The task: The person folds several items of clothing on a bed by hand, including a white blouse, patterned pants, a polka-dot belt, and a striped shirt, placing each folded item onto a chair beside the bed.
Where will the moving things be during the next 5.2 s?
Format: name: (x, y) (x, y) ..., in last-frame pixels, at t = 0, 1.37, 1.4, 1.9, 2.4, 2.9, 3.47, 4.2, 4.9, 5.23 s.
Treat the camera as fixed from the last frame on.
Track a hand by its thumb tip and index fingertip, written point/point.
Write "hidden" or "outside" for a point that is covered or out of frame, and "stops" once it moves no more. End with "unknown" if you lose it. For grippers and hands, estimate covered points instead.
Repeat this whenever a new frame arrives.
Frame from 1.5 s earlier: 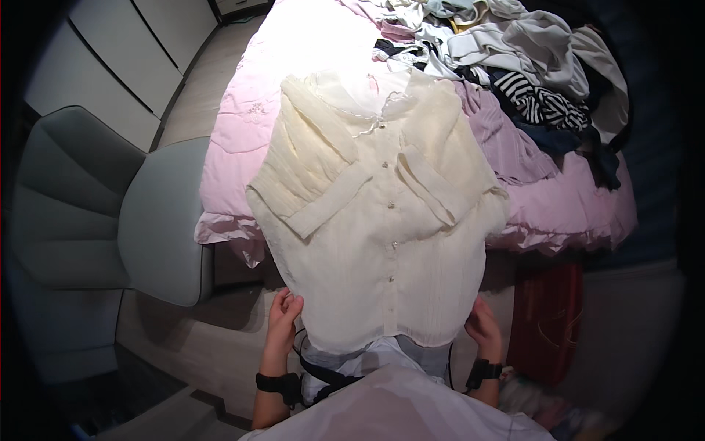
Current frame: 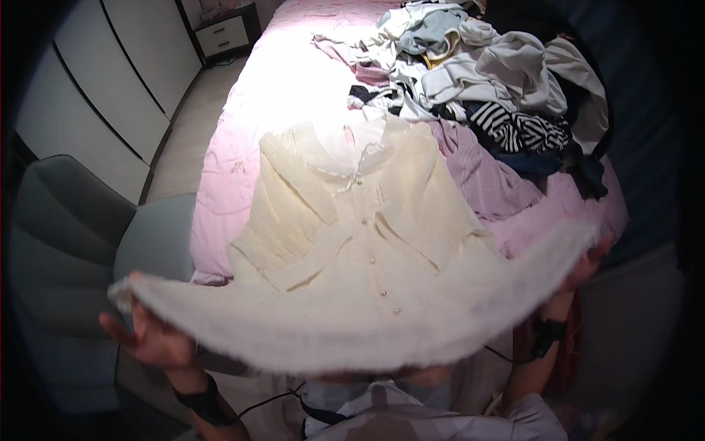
cream white blouse: (363, 248) (354, 188) (354, 189) (355, 191) (206, 285) (99, 260) (157, 280) stops
mauve checked garment: (485, 171) (485, 171) (485, 171) (485, 171) (485, 171) (485, 171) (485, 171) (485, 171) (465, 160) (461, 170)
left hand: (103, 319)/(133, 277) (319, 256)/(301, 205) (314, 260)/(296, 207) (259, 252)/(261, 235) (124, 322)/(118, 310) (48, 329)/(43, 319) (179, 368)/(173, 352) (184, 329)/(161, 311) (377, 159)/(385, 164) (356, 178)/(342, 165)
right hand: (605, 238)/(572, 218) (416, 237)/(418, 192) (422, 239)/(424, 193) (465, 236)/(454, 212) (481, 100)/(469, 98) (170, 64)/(169, 58) (201, 186)/(202, 188) (219, 184)/(204, 174) (384, 130)/(384, 128) (383, 165)/(384, 159)

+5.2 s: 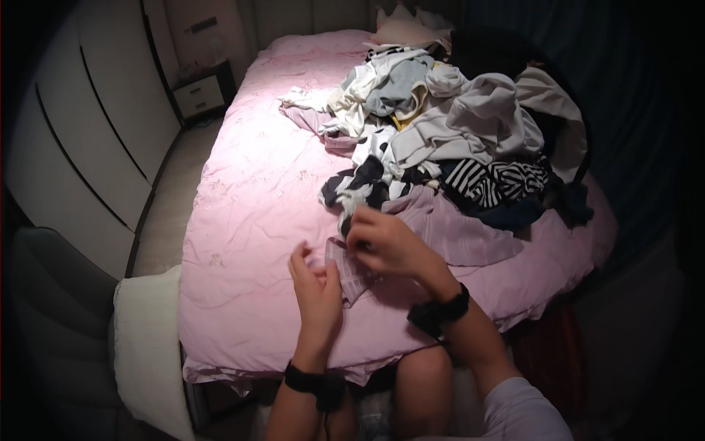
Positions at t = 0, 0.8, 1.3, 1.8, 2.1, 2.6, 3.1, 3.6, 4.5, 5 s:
white pants with black hearts: (363, 185) (396, 287) (328, 340) (334, 357) (318, 378) (296, 400) (287, 388) (312, 363) (325, 344) outside
left hand: (333, 263)/(318, 250) (307, 307)/(316, 297) (233, 417)/(234, 407) (268, 433)/(272, 418) (284, 429)/(260, 401) (274, 429)/(264, 424) outside/(291, 424) (302, 424)/(280, 406) (213, 391)/(193, 385) unknown
right hand: (359, 249)/(359, 244) (454, 360)/(450, 347) (405, 430)/(386, 427) outside outside/(372, 439) outside (315, 432)/(298, 430) (308, 417)/(302, 413) (333, 394)/(335, 387) outside

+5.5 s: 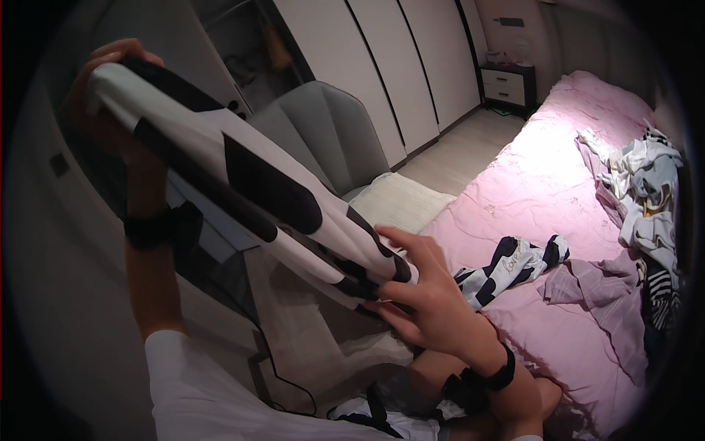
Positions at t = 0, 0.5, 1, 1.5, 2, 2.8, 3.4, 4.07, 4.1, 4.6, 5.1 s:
white pants with black hearts: (308, 209) (310, 208) (255, 231) (314, 240) (409, 296) (554, 287) (547, 300) (559, 290) (557, 292) (561, 308) (568, 330)
left hand: (114, 105)/(117, 48) (152, 46)/(141, 25) (81, 56)/(71, 48) unknown
right hand: (384, 302)/(392, 293) (405, 282)/(410, 276) (362, 310)/(366, 302) (475, 337)/(477, 334) unknown

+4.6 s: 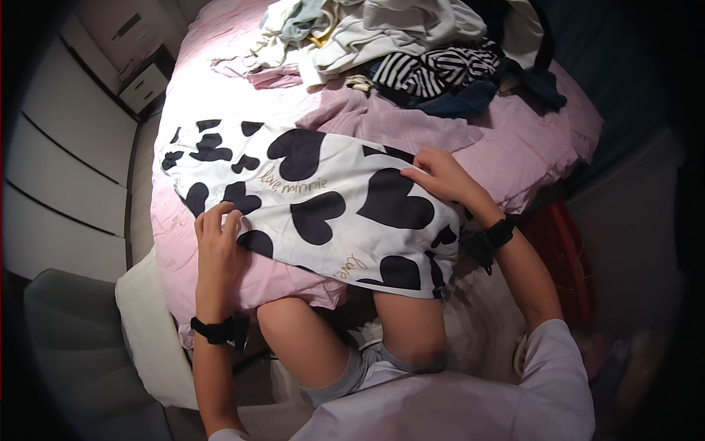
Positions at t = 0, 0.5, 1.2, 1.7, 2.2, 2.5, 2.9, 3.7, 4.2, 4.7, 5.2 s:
white pants with black hearts: (314, 204) (343, 206) (345, 208) (363, 208) (364, 210) (331, 211) (329, 211) (350, 232) (337, 231) (353, 200) (318, 197)
left hand: (233, 237)/(236, 215) (280, 258)/(303, 231) (328, 286)/(345, 256) (375, 299)/(355, 250) (360, 300)/(354, 275) (315, 298)/(308, 293) (329, 293)/(327, 282) (368, 295)/(364, 276) (325, 204)/(320, 188) (312, 134)/(312, 133) (179, 141)/(164, 143)
right hand: (404, 173)/(420, 175) (485, 217)/(483, 215) (438, 255)/(430, 249) (453, 266)/(456, 262) (450, 264)/(454, 258) (453, 255)/(458, 246) (470, 259)/(472, 251) (518, 263)/(520, 256) (543, 249)/(548, 240) (543, 208)/(546, 202) (545, 211)/(546, 206)

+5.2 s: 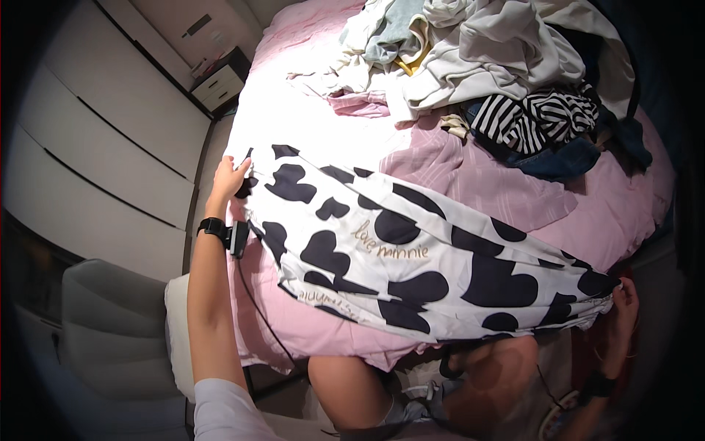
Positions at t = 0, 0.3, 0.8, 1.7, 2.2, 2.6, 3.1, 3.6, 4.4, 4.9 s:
white pants with black hearts: (397, 254) (390, 253) (382, 253) (430, 256) (428, 258) (420, 263) (417, 247) (429, 256) (405, 281) (363, 272)
left hand: (250, 159)/(233, 158) (268, 151)/(255, 157) (176, 180)/(175, 184) (215, 234)/(213, 243) (224, 239)/(221, 246) (223, 236)/(218, 243) (348, 309)/(340, 291) (425, 346)/(430, 331) (383, 214)/(427, 222) (367, 237)/(373, 245)
right hand: (615, 289)/(617, 282) (616, 291)/(619, 285) (669, 276)/(672, 269) (608, 197)/(610, 210) (616, 230)/(619, 240) (611, 212)/(608, 223) (609, 208)/(605, 223) (605, 208)/(604, 219) (603, 152)/(599, 157) (364, 277)/(377, 262)

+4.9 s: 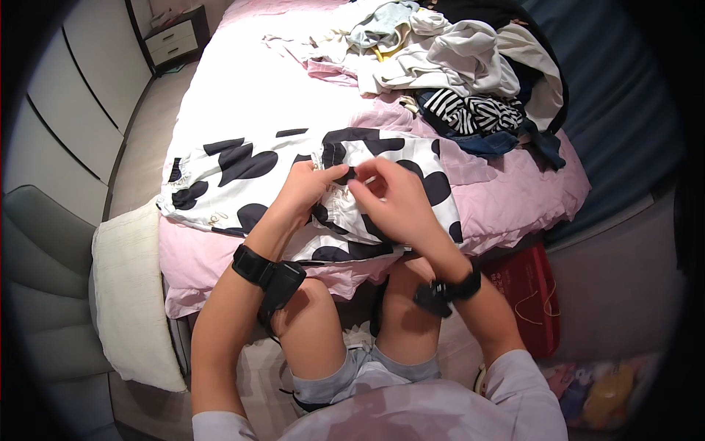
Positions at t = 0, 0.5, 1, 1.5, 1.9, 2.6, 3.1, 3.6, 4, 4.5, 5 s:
white pants with black hearts: (336, 193) (343, 195) (354, 186) (287, 193) (276, 201) (282, 194) (152, 266) (125, 307) (127, 304) (122, 286) (122, 286)
left hand: (340, 165)/(340, 177) (327, 175)/(303, 178) (319, 120)/(292, 127) (190, 136)/(174, 144) (183, 171)/(168, 175) (193, 164)/(175, 176) (72, 280)/(77, 290) (126, 368)/(127, 368) (146, 381)/(141, 379) (145, 365)/(127, 375) (204, 265)/(218, 229)
right hand: (349, 188)/(356, 179) (348, 297)/(344, 282) (343, 297)/(341, 255) (299, 301)/(299, 256) (377, 234)/(386, 211) (377, 162)/(381, 168) (226, 119)/(235, 127) (137, 209)/(144, 193) (149, 201)/(146, 189) (162, 199)/(155, 184) (282, 173)/(282, 158)

